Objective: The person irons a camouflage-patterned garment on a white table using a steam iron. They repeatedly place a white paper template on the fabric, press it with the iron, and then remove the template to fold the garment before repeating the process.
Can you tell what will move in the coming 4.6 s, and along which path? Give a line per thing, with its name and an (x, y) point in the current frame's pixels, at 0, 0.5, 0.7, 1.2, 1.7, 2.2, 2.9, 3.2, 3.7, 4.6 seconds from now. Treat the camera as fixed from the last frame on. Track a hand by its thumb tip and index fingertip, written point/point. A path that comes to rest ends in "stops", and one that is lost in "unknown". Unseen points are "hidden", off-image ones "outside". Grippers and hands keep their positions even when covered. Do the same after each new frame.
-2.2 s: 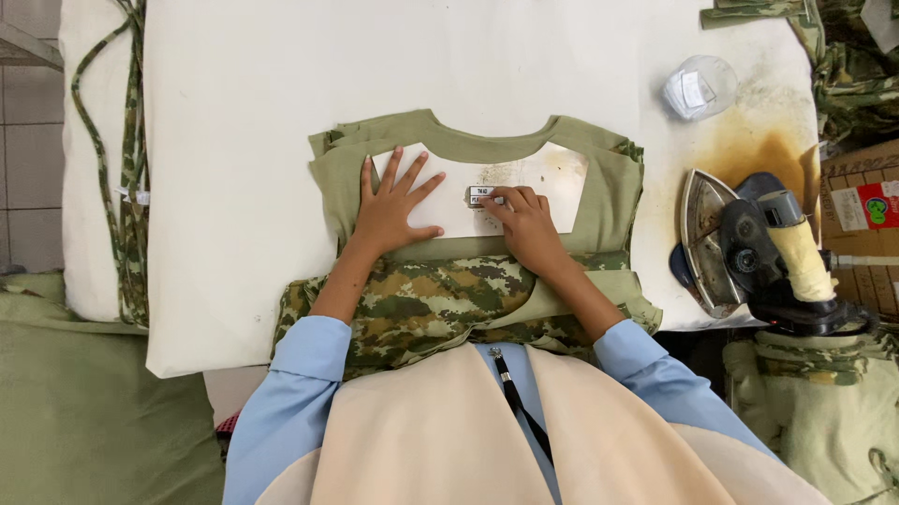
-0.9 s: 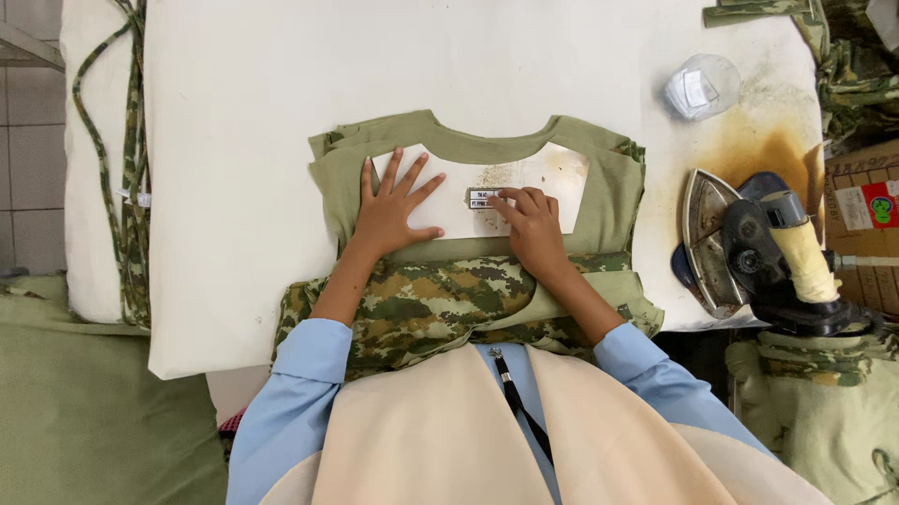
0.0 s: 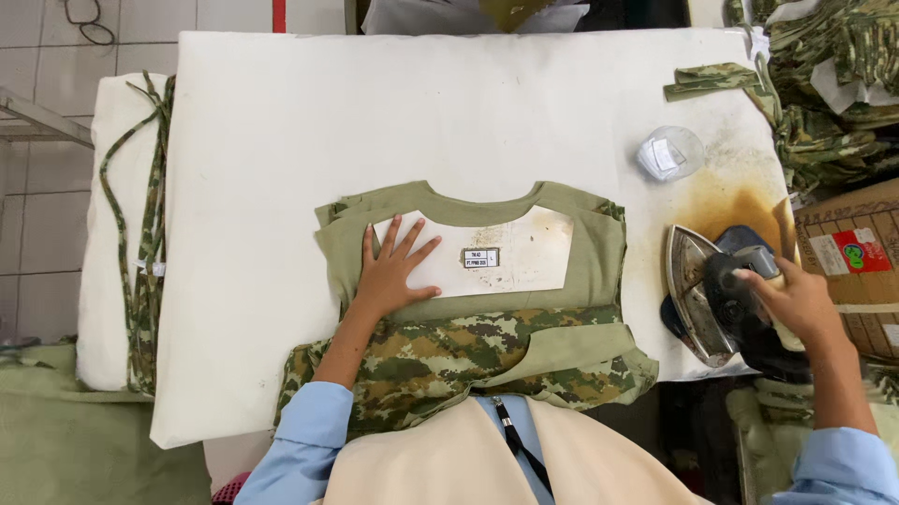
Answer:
steam iron: (744, 302) (626, 262) (530, 258) (523, 254) (633, 272) (749, 302) stops
white paper template: (473, 257) (473, 257) (473, 257) (473, 257) (473, 257) (475, 261) (250, 292) stops
left hand: (440, 291)/(439, 237) (441, 290)/(434, 231) (442, 295)/(425, 227) (416, 256)/(417, 225) (408, 251)/(399, 219) (407, 236)/(401, 212) (198, 361)/(152, 362) (477, 362)/(474, 336) (497, 384)/(494, 376) (527, 376)/(521, 375)
right hand: (742, 273)/(768, 262) (610, 262)/(638, 235) (509, 281)/(527, 248) (501, 277)/(513, 242) (632, 263)/(647, 227) (740, 269)/(764, 261) (538, 367)/(538, 356) (541, 358)/(546, 349) (580, 375)/(571, 374) (576, 387)/(603, 383)

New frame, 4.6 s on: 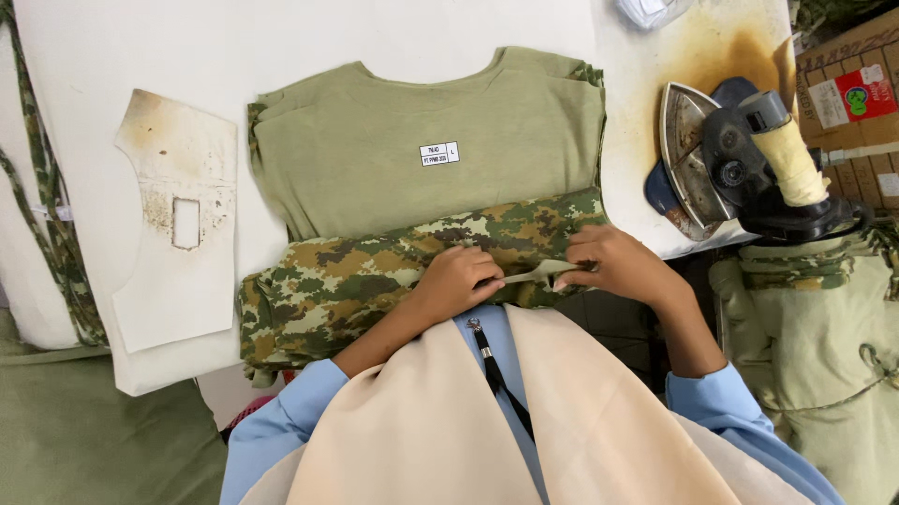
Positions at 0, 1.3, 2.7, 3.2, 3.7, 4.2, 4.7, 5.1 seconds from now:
white paper template: (180, 224) (180, 224) (184, 229) (170, 88) (439, 161) stops
camouflage garment panel with green reverse: (435, 274) (438, 165) (427, 154) (435, 168) stops
left hand: (504, 279)/(498, 279) (288, 144)/(283, 132) (186, 240)/(128, 254) (171, 123)/(126, 67) (419, 188)/(407, 126) (396, 224)/(372, 136) stops
right hand: (555, 283)/(584, 276) (535, 80)/(537, 77) (573, 117)/(584, 78) (625, 96)/(640, 52) (490, 147)/(509, 98) (488, 144)/(506, 95) (486, 144)/(510, 100) (488, 145)/(510, 101)

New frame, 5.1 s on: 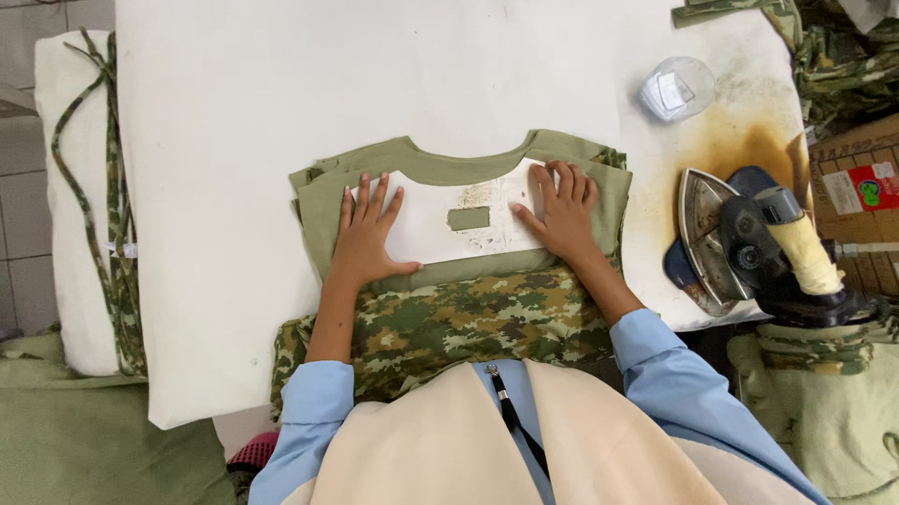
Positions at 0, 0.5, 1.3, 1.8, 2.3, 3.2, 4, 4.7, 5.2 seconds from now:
small white size label: hidden hidden hidden hidden hidden hidden (688, 74) (483, 205) (465, 210)
left hand: (419, 270)/(402, 191) (420, 270)/(410, 195) (419, 270)/(411, 194) (424, 262)/(416, 198) (426, 265)/(415, 197) (425, 251)/(414, 193) stops
right hand: (512, 208)/(534, 170) (513, 209)/(535, 169) (512, 208)/(535, 168) (513, 207)/(536, 169) (514, 207)/(535, 168) (664, 88)/(678, 93) (695, 68)/(699, 69) (485, 198)/(481, 190) (491, 183)/(482, 179)

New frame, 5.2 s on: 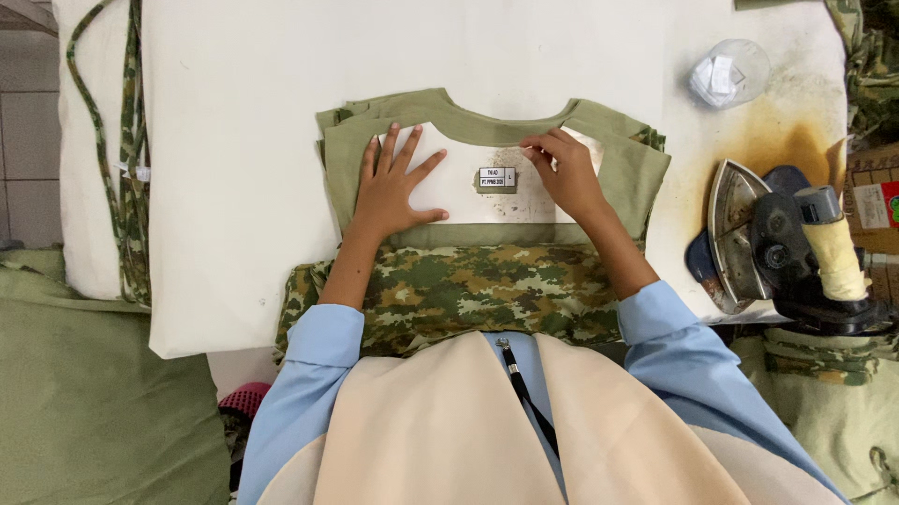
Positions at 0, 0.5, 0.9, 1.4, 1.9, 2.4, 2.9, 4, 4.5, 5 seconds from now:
steam iron: (789, 248) (789, 248) (789, 248) (789, 248) (789, 248) (784, 245) (558, 186) (777, 237) (796, 253) (796, 253)
white paper template: (489, 180) (489, 180) (489, 180) (489, 180) (489, 180) (489, 180) (489, 180) (491, 183) (329, 168) (261, 230)
left hand: (449, 217)/(444, 153) (447, 220)/(443, 155) (447, 220)/(443, 155) (449, 220)/(443, 155) (450, 214)/(446, 152) (450, 216)/(446, 152) (449, 220)/(442, 153) (424, 167)/(406, 121) (196, 222)/(183, 226) (421, 249)/(406, 251)
right hand: (528, 151)/(520, 146) (513, 210)/(501, 189) (500, 209)/(497, 189) (497, 213)/(494, 188) (741, 192)/(852, 177) (781, 212)/(812, 220) (526, 205)/(548, 170) (765, 199)/(798, 206) (806, 210)/(830, 219) (554, 300)/(560, 303)

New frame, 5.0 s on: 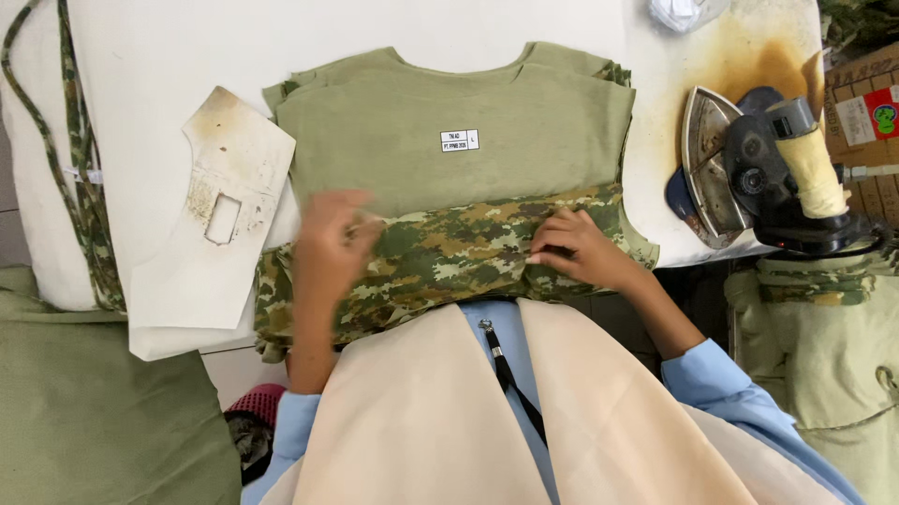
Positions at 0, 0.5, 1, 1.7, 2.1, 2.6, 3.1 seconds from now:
white paper template: (219, 219) (219, 219) (219, 219) (213, 215) (202, 237) (424, 157) (459, 141)
camouflage garment panel with green reverse: (457, 257) (462, 253) (452, 146) (446, 138) (455, 147) stops
left hand: (383, 219)/(370, 224) (303, 243)/(315, 217) (291, 77)/(289, 68) (257, 161)/(218, 148) (212, 227)/(165, 215) (453, 156)/(468, 107) (416, 207)/(390, 115)
right hand: (528, 256)/(535, 258) (606, 233)/(601, 202) (609, 89)/(621, 63) (554, 112)/(547, 85) (541, 123)/(538, 105) (563, 100)/(569, 67) (507, 135)/(539, 92)

